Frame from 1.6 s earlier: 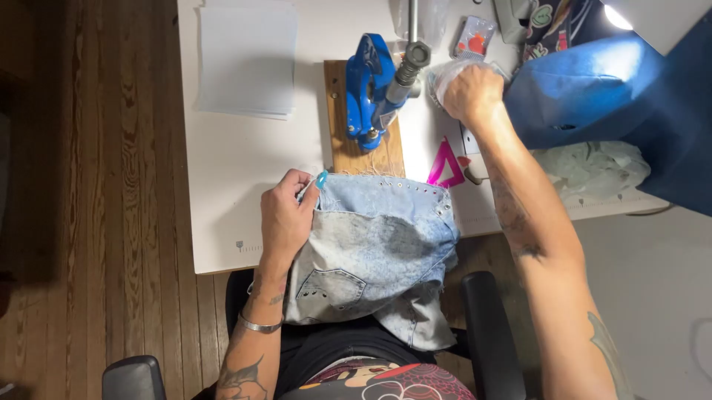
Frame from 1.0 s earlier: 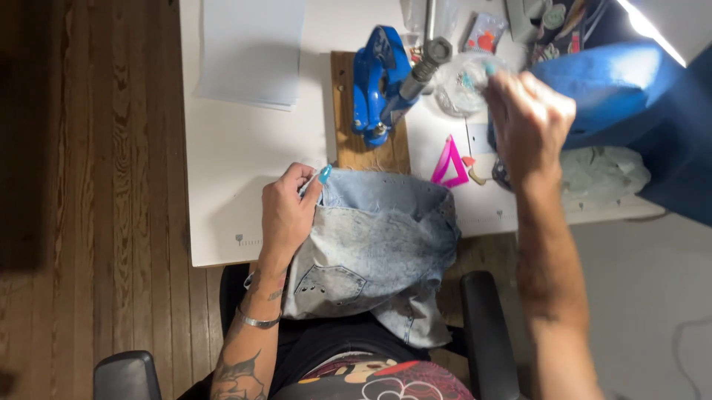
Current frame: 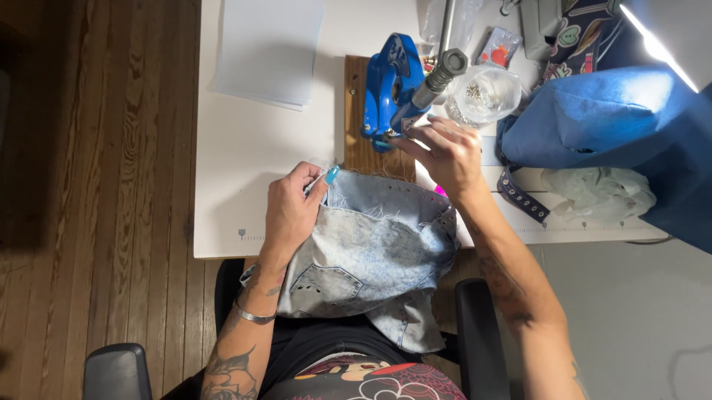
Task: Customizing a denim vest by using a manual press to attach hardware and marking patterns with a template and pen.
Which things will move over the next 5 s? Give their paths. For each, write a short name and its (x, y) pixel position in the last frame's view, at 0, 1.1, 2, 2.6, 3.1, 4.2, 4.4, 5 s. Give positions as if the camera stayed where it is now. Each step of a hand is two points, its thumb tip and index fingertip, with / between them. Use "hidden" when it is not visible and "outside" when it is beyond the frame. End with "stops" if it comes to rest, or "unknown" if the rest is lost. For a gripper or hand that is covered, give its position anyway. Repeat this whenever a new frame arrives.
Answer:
light blue denim vest: (369, 251) (370, 251) (386, 225) (382, 227) (383, 229) (385, 235) (380, 233) (383, 246)
left hand: (327, 178)/(324, 181) (329, 180)/(326, 182) (334, 130)/(325, 145) (339, 143)/(331, 152) (340, 141)/(331, 151) (338, 141)/(332, 157) (336, 141)/(330, 151) (339, 163)/(334, 167)
right hand: (394, 136)/(410, 137) (418, 194)/(431, 187) (438, 127)/(448, 133) (418, 143)/(431, 141) (505, 3)/(497, 27) outside (439, 111)/(444, 100) (449, 162)/(454, 158)

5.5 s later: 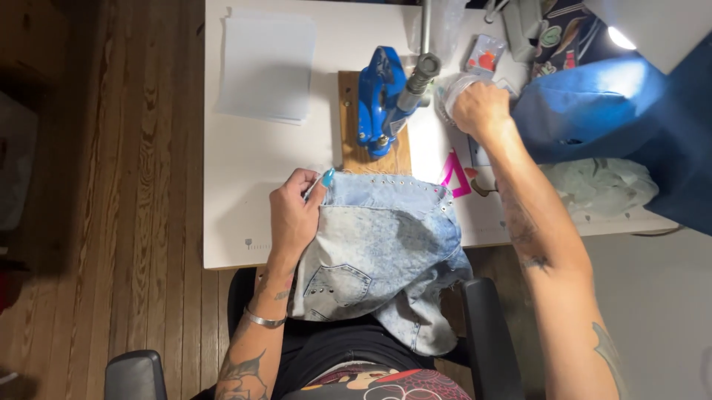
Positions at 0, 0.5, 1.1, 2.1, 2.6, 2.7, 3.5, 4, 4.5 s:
light blue denim vest: (380, 253) (375, 249) (376, 249) (374, 247) (373, 250) (373, 249) (382, 241) (393, 219) (390, 224)
left hand: (324, 182)/(322, 183) (321, 180)/(320, 180) (323, 180)/(321, 180) (322, 180)/(320, 179) (323, 178)/(320, 182) (323, 178)/(319, 183) (335, 165)/(331, 172) (345, 132)/(338, 147) (346, 142)/(337, 153)
right hand: (462, 102)/(463, 99) (464, 90)/(484, 95) (472, 101)/(474, 101) (460, 98)/(477, 100) (390, 137)/(395, 137) (384, 139)/(390, 139) (439, 165)/(441, 171) (448, 134)/(456, 140) (440, 145)/(449, 149)

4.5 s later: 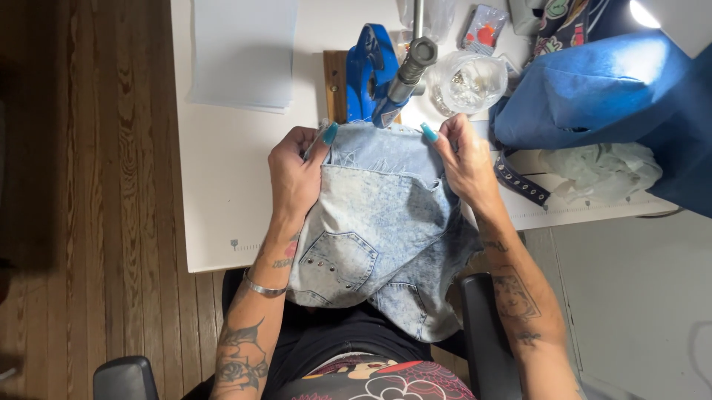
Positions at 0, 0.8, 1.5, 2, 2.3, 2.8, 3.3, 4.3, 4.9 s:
light blue denim vest: (380, 222) (379, 230) (371, 223) (378, 236) (378, 235) (384, 238) (388, 256) (380, 254) (377, 260)
metal lever of the blue hand press: (418, 18) (414, 17) (440, 155) (426, 1) (420, 15) stops
left hand: (330, 135)/(321, 147) (332, 137)/(324, 154) (327, 145)/(325, 144) (330, 141)/(324, 153) (331, 140)/(325, 151) (334, 134)/(328, 145) (340, 181)/(335, 181) (334, 183)/(330, 186) (336, 182)/(331, 187)
right hand: (433, 135)/(442, 139) outside/(499, 6) (558, 281)/(490, 285) outside (407, 134)/(415, 125) (451, 139)/(458, 140) (479, 91)/(481, 93) (467, 92)/(475, 82) (414, 139)/(417, 130)

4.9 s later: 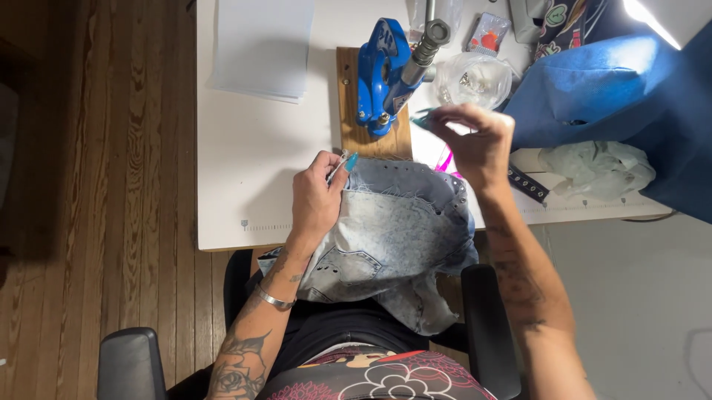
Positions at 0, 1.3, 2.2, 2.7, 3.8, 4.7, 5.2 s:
light blue denim vest: (385, 239) (388, 238) (400, 207) (396, 209) (381, 206) (389, 215) (394, 238)
metal lever of the blue hand press: (431, 10) (431, 10) (431, 10) (431, 10) (471, 82) outside outside
left hand: (348, 162)/(343, 168) (347, 163)/(343, 167) (356, 112)/(352, 125) (355, 115)/(350, 127) (354, 118)/(352, 127) (350, 116)/(348, 128) (368, 181)/(367, 162)
right hand: (425, 122)/(428, 112) (387, 128)/(401, 120) (443, 109)/(446, 111) (422, 119)/(427, 122) (627, 156)/(560, 181) (436, 77)/(442, 69) (462, 149)/(465, 148)

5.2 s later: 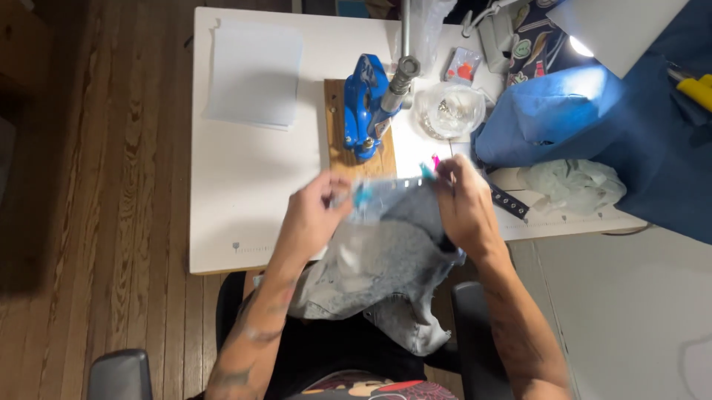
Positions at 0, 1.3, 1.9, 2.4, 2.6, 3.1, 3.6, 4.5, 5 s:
light blue denim vest: (376, 258) (363, 250) (355, 251) (358, 250) (355, 253) (354, 252) (356, 256) (377, 233) (378, 233)
left hand: (350, 204)/(348, 186) (316, 187)/(312, 190) (312, 185)/(308, 190) (314, 185)/(308, 190) (313, 185)/(308, 193) (312, 184)/(307, 191) (313, 185)/(311, 188) (335, 139)/(335, 147) (339, 140)/(336, 148)
right hand: (435, 173)/(439, 172) (457, 110)/(453, 105) (444, 108)/(460, 110) (380, 147)/(375, 139) (369, 145)/(369, 144) (369, 141)/(371, 144) (376, 148)/(378, 137) (418, 128)/(422, 137) (410, 134)/(419, 139)

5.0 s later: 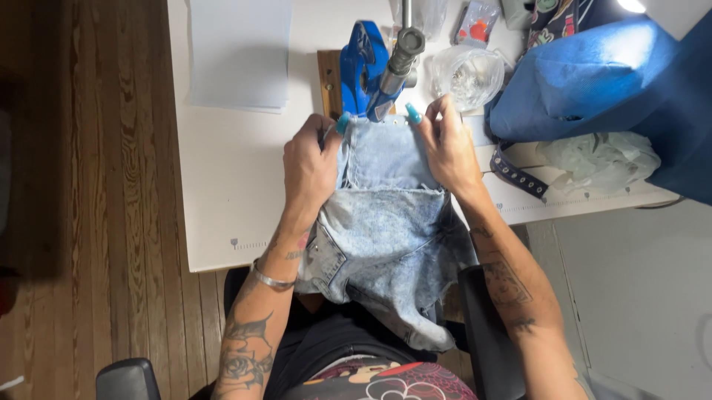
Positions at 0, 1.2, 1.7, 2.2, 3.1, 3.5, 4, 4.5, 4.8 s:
light blue denim vest: (385, 228) (381, 234) (379, 240) (381, 243) (381, 259) (373, 258) stops
metal lever of the blue hand press: (407, 13) (449, 65) (436, 134) outside (407, 16) stops
clear plastic bag of metal studs: (465, 77) (465, 77) (465, 77) (465, 77) (465, 77) (439, 89) (436, 89) stops
left hand: (337, 128)/(335, 136) (337, 131)/(333, 143) (337, 133)/(335, 140) (335, 129)/(337, 135) (327, 180)/(327, 181) stops
right hand: (418, 116)/(428, 121) (601, 7)/(569, 100) (582, 215)/(512, 237) (430, 4)/outside (464, 71)/(464, 65) (470, 77)/(466, 70) (466, 75)/(464, 79) (456, 110)/(470, 48) (458, 84)/(445, 86)

